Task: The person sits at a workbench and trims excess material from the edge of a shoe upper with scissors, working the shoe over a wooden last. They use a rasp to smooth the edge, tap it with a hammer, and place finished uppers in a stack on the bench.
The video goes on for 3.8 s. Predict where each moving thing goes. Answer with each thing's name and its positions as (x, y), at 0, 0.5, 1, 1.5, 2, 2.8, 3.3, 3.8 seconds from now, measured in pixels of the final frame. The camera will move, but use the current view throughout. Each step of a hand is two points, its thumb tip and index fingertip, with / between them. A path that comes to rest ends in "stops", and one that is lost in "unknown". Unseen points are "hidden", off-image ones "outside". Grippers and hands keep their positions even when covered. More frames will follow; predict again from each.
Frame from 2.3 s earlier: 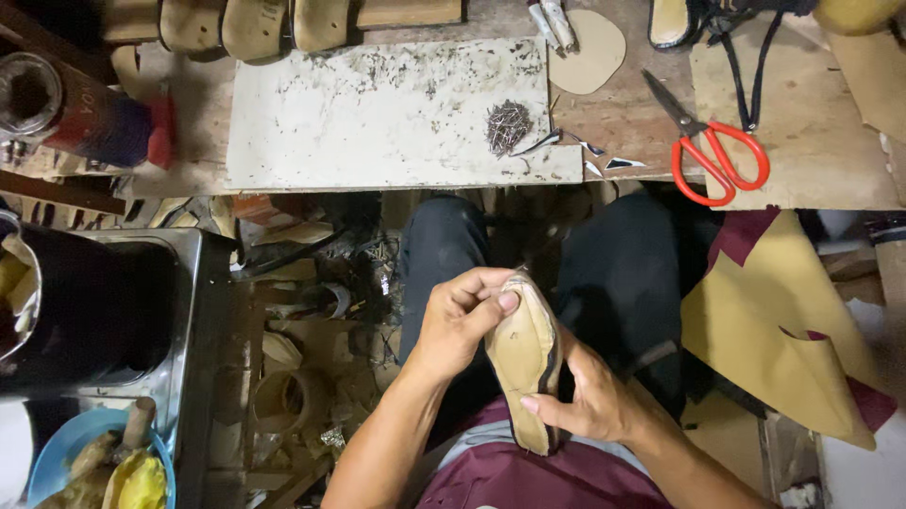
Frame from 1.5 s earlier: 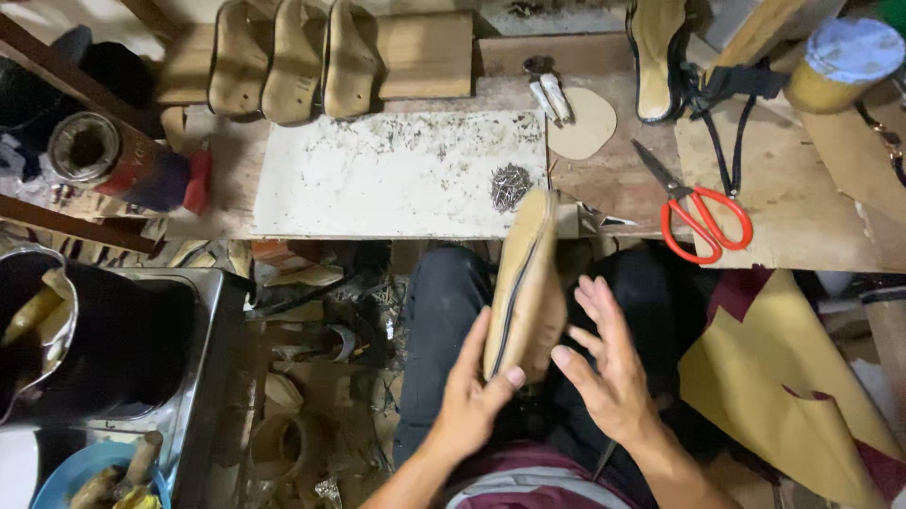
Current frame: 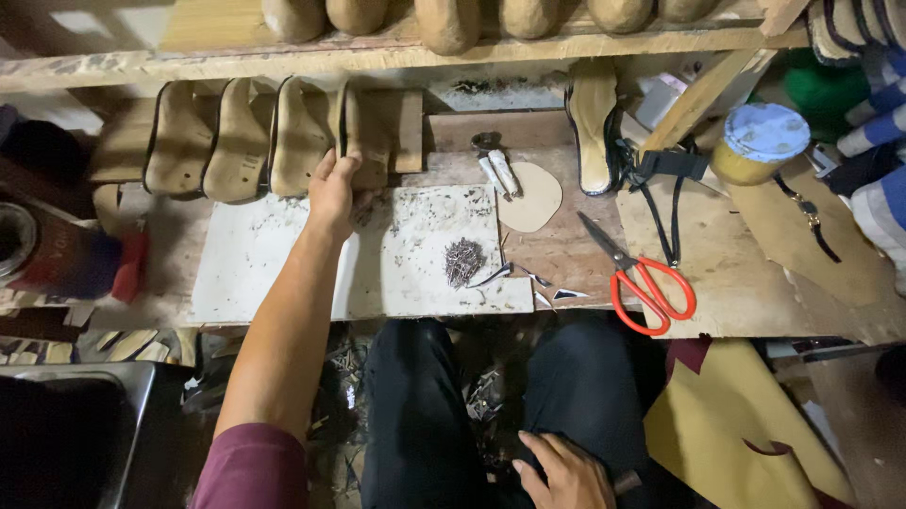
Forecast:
bare wooden shoe last: (293, 17) (293, 17) (293, 17) outside outside (511, 412) (566, 444) (491, 405)
left hand: (356, 148)/(357, 139) (356, 159)/(330, 144) (340, 165)/(314, 142) outside (288, 24)/outside (439, 482)/(411, 404) outside/(518, 461) (440, 405)/(431, 368)
right hand: (522, 462)/(524, 430) (516, 464)/(518, 436) (509, 460)/(511, 431) (504, 454)/(504, 420) (508, 458)/(510, 428) (575, 448)/(605, 359) (625, 407)/(607, 383) (627, 445)/(630, 408)

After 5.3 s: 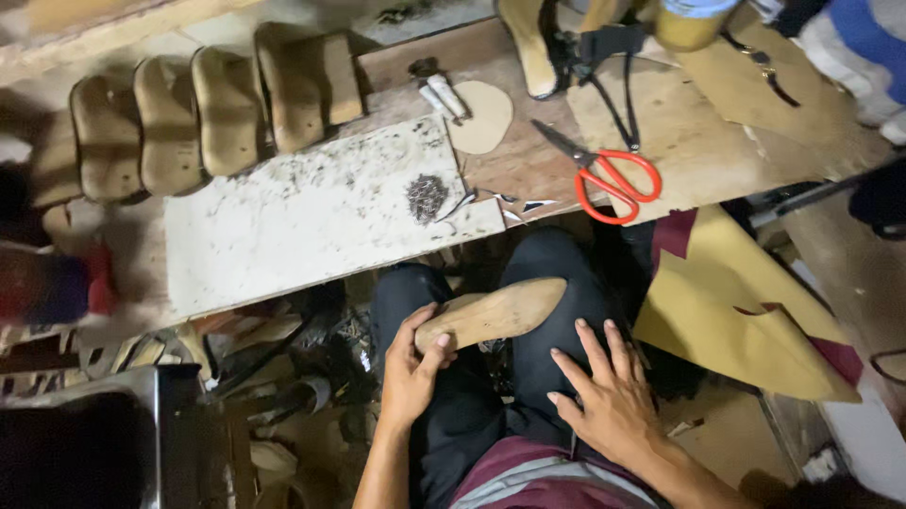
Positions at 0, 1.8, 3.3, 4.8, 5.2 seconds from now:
bare wooden shoe last: (490, 314) (467, 304) stops
stack of tan black-edged insoles: hidden outside hidden (283, 204) (288, 218)
left hand: (444, 338)/(435, 309) (330, 297)/(310, 272) unknown
right hand: (559, 398)/(561, 355) (501, 316)/(501, 282) (530, 346)/(536, 310) (547, 369)/(545, 332) (556, 376)/(561, 337)

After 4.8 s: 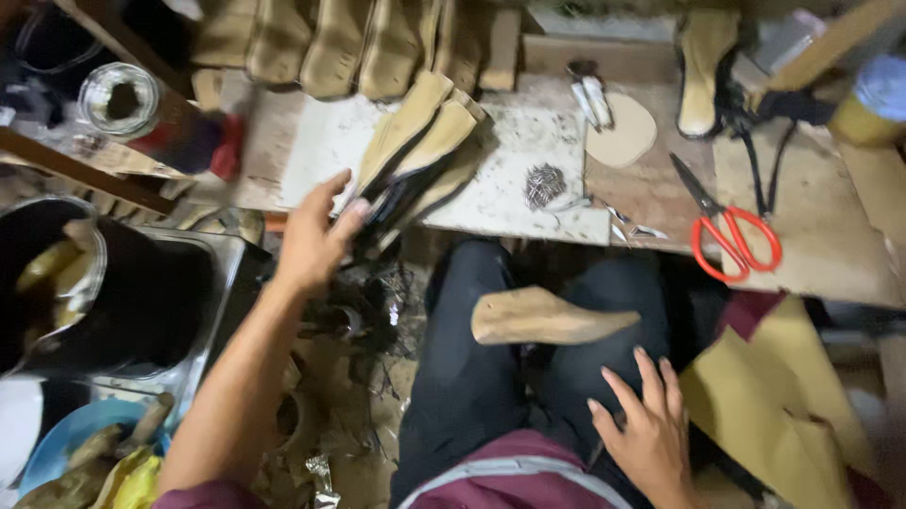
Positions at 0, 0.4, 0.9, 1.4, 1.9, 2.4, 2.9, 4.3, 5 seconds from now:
single tan black-edged insole: hidden (377, 141) (588, 404) (647, 321) (574, 307) (564, 302) (570, 307) (550, 341) (556, 346)
left hand: (367, 212)/(344, 175) (335, 183)/(333, 165) (514, 404)/(546, 386) (513, 357)/(520, 305) (506, 328)/(499, 273) (503, 327)/(497, 266) (518, 315)/(507, 286) (487, 338)/(480, 310) (503, 338)/(496, 311)
right hand: (594, 407)/(606, 372) (604, 418)/(622, 384) (596, 440)/(606, 402) (644, 353)/(656, 315) (562, 328)/(555, 299) (551, 327)/(540, 299) (563, 344)/(553, 311) (632, 302)/(643, 275) (639, 236)/(629, 227)

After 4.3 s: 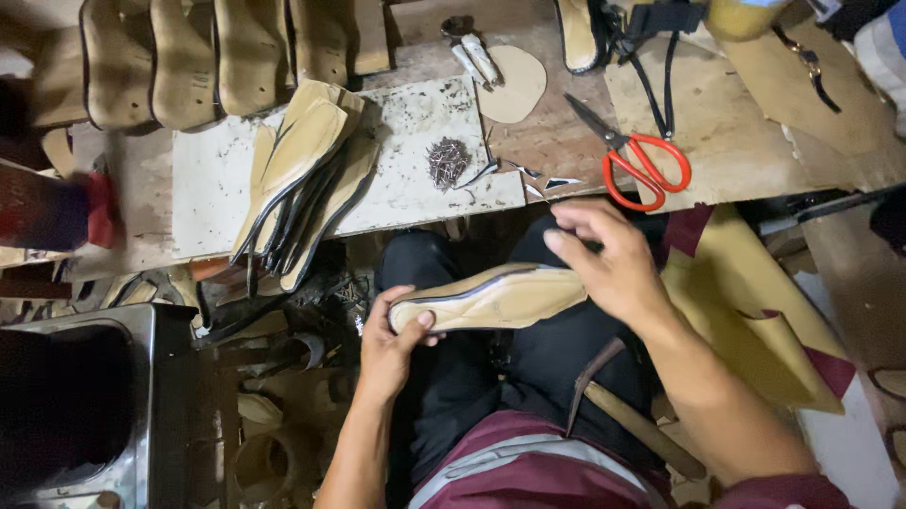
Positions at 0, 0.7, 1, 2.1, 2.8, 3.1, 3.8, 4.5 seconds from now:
bare wooden shoe last: (488, 290) (492, 293) (495, 294) (500, 270) (504, 268) stops
single tan black-edged insole: (493, 303) (499, 305) (501, 303) (506, 280) (511, 277) stops
small metal nail: hidden hidden hidden (459, 149) (471, 138) (472, 140) (474, 177) (427, 260)
left hand: (429, 317)/(416, 292) (445, 313)/(433, 288) (445, 310)/(433, 285) (452, 281)/(440, 262) (453, 274)/(443, 258) stops
right hand: (550, 242)/(554, 213) (546, 175)/(536, 168) (548, 194)/(540, 188) (460, 151)/(460, 141) (469, 142)/(474, 141) (470, 144)/(477, 145) (472, 161)/(471, 161) (431, 261)/(439, 259)

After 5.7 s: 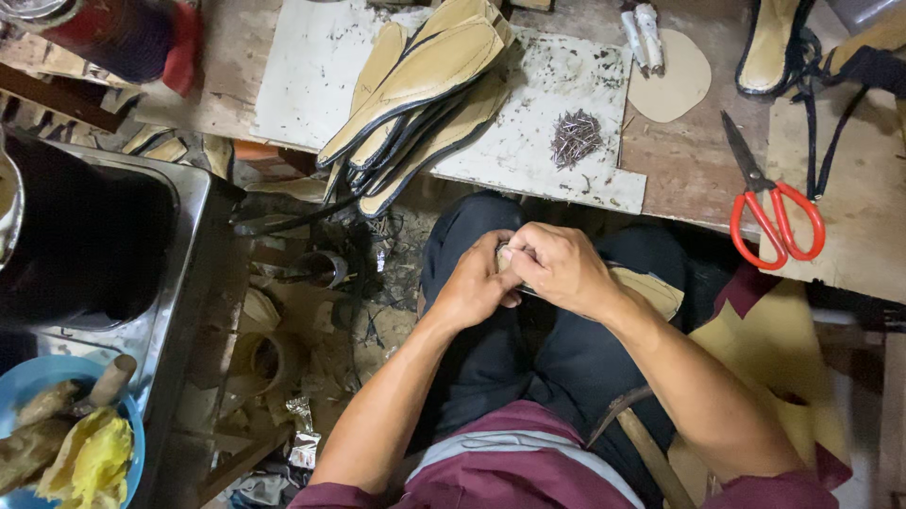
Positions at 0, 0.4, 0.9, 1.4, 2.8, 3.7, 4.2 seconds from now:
bare wooden shoe last: (587, 283) (589, 284) (597, 285) (584, 280) (587, 283) (592, 298) (620, 347)
single tan black-edged insole: (592, 287) (593, 288) (600, 290) (586, 289) (589, 292) (594, 311) (625, 363)
wooden-handled cobbler's hammer: (643, 444) (643, 444) (643, 444) (643, 444) (558, 312) (640, 453) (649, 464)
left hand: (523, 268)/(517, 242) (524, 269)/(516, 241) (514, 271)/(517, 246) (528, 268)/(512, 241) (520, 271)/(516, 247) (522, 306)/(511, 274) (552, 392)/(540, 345)
right hand: (509, 252)/(519, 251) (510, 252)/(520, 251) (500, 260)/(514, 256) (578, 353)/(588, 330) (564, 352)/(577, 309) (644, 482)/(655, 447) (642, 374)/(665, 335)

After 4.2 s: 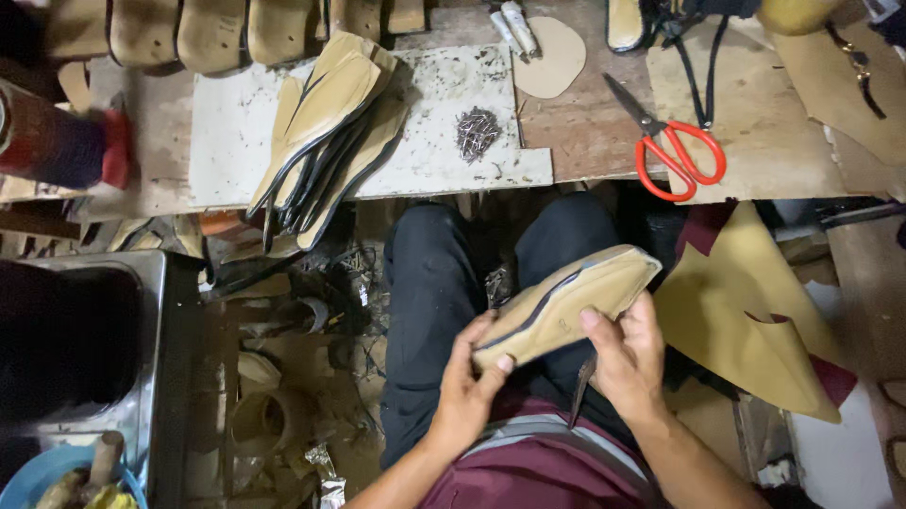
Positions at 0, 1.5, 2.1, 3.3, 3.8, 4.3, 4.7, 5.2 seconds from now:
bare wooden shoe last: (561, 298) (484, 316) (487, 312) (535, 328) stops
single tan black-edged insole: (569, 311) (486, 316) (488, 311) (537, 329) stops
wooden-handled cobbler's hammer: (592, 396) (592, 396) (592, 396) (592, 396) (592, 396) (592, 396) (592, 396) (633, 375)
small metal nail: hidden hidden (487, 104) (590, 277) (560, 282) (549, 289) stops
left hand: (511, 358)/(492, 317) (470, 269)/(475, 257) (473, 259)/(478, 248) (562, 277)/(555, 261) (554, 286)/(556, 270) (551, 295)/(554, 282) stops
right hand: (584, 316)/(597, 275) (517, 159)/(518, 147) (477, 100)/(487, 95) (594, 270)/(587, 270) (565, 281)/(560, 283) (554, 287)/(559, 284) (589, 364)/(600, 341) (610, 383)/(619, 347)

